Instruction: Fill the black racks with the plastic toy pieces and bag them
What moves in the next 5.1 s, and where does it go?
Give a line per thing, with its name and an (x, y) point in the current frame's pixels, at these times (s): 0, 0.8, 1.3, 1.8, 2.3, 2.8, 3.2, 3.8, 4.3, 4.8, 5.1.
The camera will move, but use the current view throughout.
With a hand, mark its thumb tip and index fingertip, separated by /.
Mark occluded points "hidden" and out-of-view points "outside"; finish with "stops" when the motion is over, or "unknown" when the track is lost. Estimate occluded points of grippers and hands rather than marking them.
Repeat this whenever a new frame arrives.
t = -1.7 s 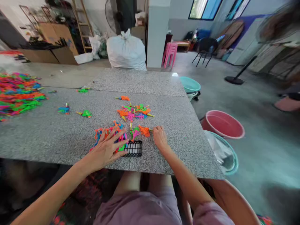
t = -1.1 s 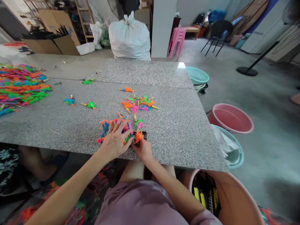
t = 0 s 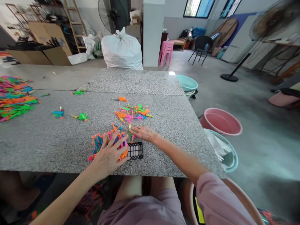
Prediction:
blue and orange toy piece: (117, 128) (117, 128) (117, 128) (117, 128) (125, 130) hidden hidden hidden hidden hidden hidden
orange and green toy piece: (144, 112) (144, 112) (144, 112) (144, 112) (144, 112) (144, 112) (144, 112) (152, 117) (146, 141) (135, 150) (131, 151)
left hand: (127, 155)/(127, 149) (127, 155)/(127, 149) (129, 156)/(132, 147) (130, 156)/(132, 148) (129, 156)/(131, 148) (130, 158)/(131, 150) (130, 160)/(132, 150) (128, 156)/(131, 148) (128, 156)/(131, 148) (125, 156)/(131, 148) (128, 159)/(133, 147)
right hand: (136, 133)/(131, 132) (128, 145)/(127, 141) (128, 141)/(126, 139) unknown

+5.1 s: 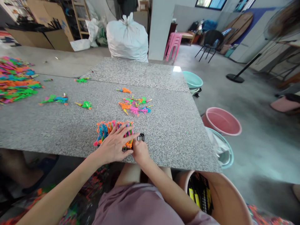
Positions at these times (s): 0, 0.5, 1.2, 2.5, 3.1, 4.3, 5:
blue and pink toy piece: (145, 110) (145, 110) (148, 121) (134, 131) hidden hidden hidden
pink plastic toy piece: (135, 111) (135, 111) (145, 119) (148, 125) (141, 139) (133, 134) (133, 134)
green and orange toy piece: (142, 101) (142, 101) (142, 101) (142, 101) (142, 101) (150, 100) (137, 129)
left hand: (131, 148)/(137, 137) (130, 145)/(133, 139) (133, 145)/(133, 140) (131, 147)/(139, 138) (131, 146)/(137, 139) (136, 145)/(138, 137) (135, 145)/(137, 138)
right hand: (133, 149)/(133, 143) (143, 130)/(140, 126) (143, 131)/(144, 126) (150, 118)/(149, 120) (136, 146)/(136, 146) (149, 109)/(149, 106) (137, 134)/(133, 130)

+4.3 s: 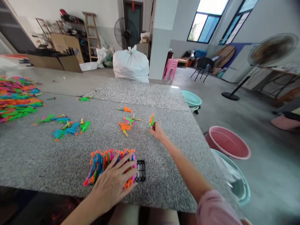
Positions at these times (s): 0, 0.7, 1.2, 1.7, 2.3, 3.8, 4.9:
green and orange toy piece: (152, 121) (137, 155) (135, 157) hidden hidden hidden hidden
orange plastic toy piece: (125, 127) (125, 127) (125, 127) (124, 127) (144, 169) (135, 168) (135, 168)
green and pink toy piece: (130, 120) (130, 120) (130, 120) (130, 120) (130, 120) (152, 131) (144, 156)
left hand: (136, 181)/(139, 171) (134, 182)/(137, 170) (135, 182)/(143, 174) (136, 183)/(138, 177) (134, 180)/(145, 162) (140, 181)/(142, 172) (140, 180)/(142, 170)
right hand: (150, 130)/(150, 126) (137, 162)/(133, 157) (135, 160)/(133, 157) (123, 136)/(125, 131) (139, 181)/(140, 181) (147, 139)/(147, 140) (139, 162)/(137, 157)

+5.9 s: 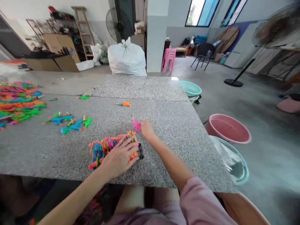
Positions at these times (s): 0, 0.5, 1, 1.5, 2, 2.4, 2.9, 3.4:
pink plastic toy piece: (137, 126) (142, 147) (138, 146) hidden hidden hidden hidden hidden
orange toy piece with blue tip: (126, 104) (126, 104) (126, 104) (126, 104) (142, 121) (144, 135) (152, 142) (151, 147)
black rack with toy pieces: (117, 152) (117, 150) (110, 155) stops
left hand: (138, 157)/(139, 148) (136, 152)/(138, 143) (138, 153)/(142, 141) (126, 161)/(136, 154) unknown
right hand: (142, 127)/(141, 127) (139, 153)/(139, 150) (135, 151)/(135, 147) (130, 114)/(128, 109) (138, 125)/(138, 122) (150, 128)/(148, 131) (156, 152)/(154, 150) (151, 152)/(149, 148)

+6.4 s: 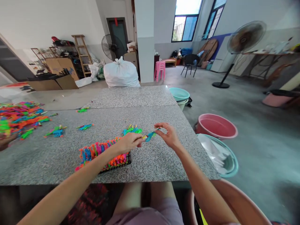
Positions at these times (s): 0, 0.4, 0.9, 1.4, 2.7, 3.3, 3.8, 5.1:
blue and green toy piece: (150, 136) (155, 144) (134, 156) (137, 150) hidden hidden hidden hidden
blue and green toy piece: (136, 131) (136, 131) (136, 131) (136, 131) (131, 133) (140, 128) (146, 136) (146, 201)
left hand: (144, 138)/(141, 142) (145, 155)/(143, 153) (125, 153)/(129, 150) (127, 155)/(127, 155) (128, 157)/(127, 153) (128, 157)/(128, 152) (129, 158)/(128, 151) (133, 214)/(144, 205)
right hand: (155, 131)/(155, 128) (146, 150)/(150, 152) (132, 158)/(131, 153) (131, 160)/(133, 159) (128, 127)/(125, 129) (141, 136)/(142, 135) (145, 145)/(147, 145) (142, 208)/(148, 221)

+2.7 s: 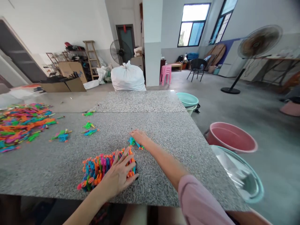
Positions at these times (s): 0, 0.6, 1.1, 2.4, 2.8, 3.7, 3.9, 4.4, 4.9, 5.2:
blue and green toy piece: (139, 143) (149, 139) (156, 149) outside outside (146, 221) (143, 220) (144, 216) (150, 161) (138, 159)
left hand: (136, 175)/(135, 169) (137, 175)/(135, 168) (137, 176)/(136, 167) outside outside outside (148, 219)/(151, 219) (149, 220)/(151, 221) (142, 180)/(135, 161) (136, 174)/(137, 165)
right hand: (135, 136)/(132, 138) (149, 147)/(150, 145) (154, 159)/(156, 159) outside unknown

